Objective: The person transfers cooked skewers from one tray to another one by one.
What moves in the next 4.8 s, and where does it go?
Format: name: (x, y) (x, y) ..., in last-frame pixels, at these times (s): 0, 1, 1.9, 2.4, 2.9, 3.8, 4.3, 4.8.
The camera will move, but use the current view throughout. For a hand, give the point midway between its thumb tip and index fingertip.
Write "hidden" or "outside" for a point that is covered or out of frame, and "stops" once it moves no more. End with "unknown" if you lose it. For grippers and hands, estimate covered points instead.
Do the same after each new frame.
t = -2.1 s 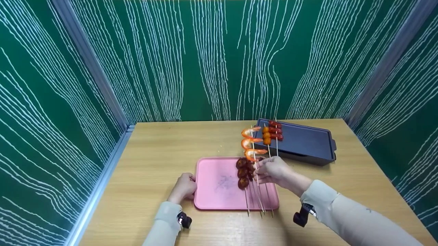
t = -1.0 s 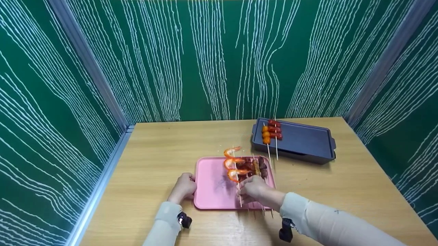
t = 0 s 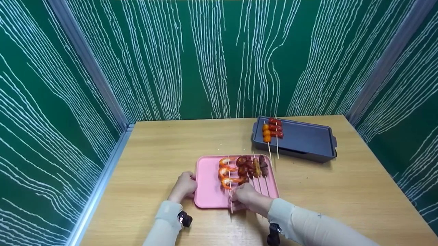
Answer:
right hand: (240, 196) (242, 198) (254, 165) (266, 146) (280, 138) (293, 141) (290, 147) (285, 151)

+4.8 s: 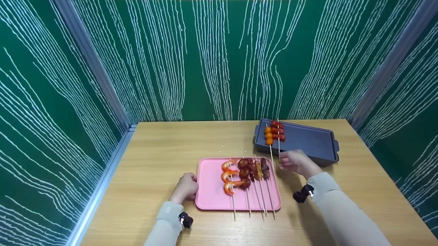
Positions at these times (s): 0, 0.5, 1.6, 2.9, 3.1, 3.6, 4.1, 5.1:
red sausage skewer: (279, 136) (278, 136) (283, 136) (279, 125) (275, 125) (263, 131) (252, 140) (232, 161)
right hand: (287, 154) (285, 154) (292, 151) (289, 145) (285, 146) (274, 152) (266, 164) (246, 186)

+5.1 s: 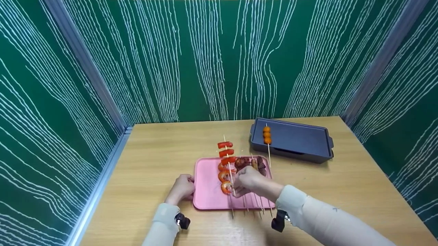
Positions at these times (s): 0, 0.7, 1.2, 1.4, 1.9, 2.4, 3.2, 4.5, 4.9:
red sausage skewer: (229, 160) (219, 174) (213, 178) (214, 179) stops
right hand: (243, 184) (232, 195) (222, 200) (221, 201) (222, 202) (225, 200) (249, 159) (280, 152) (275, 155)

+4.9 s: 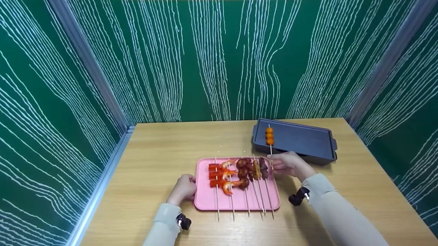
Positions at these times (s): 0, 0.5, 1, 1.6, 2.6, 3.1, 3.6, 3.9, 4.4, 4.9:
orange ball skewer: (270, 142) (270, 141) (270, 142) (272, 139) (268, 130) (258, 130) (246, 137) (240, 145) (229, 155) (221, 165)
right hand: (277, 156) (277, 155) (280, 155) (282, 151) (276, 146) (267, 148) (258, 157) (252, 163) (242, 175) (232, 186)

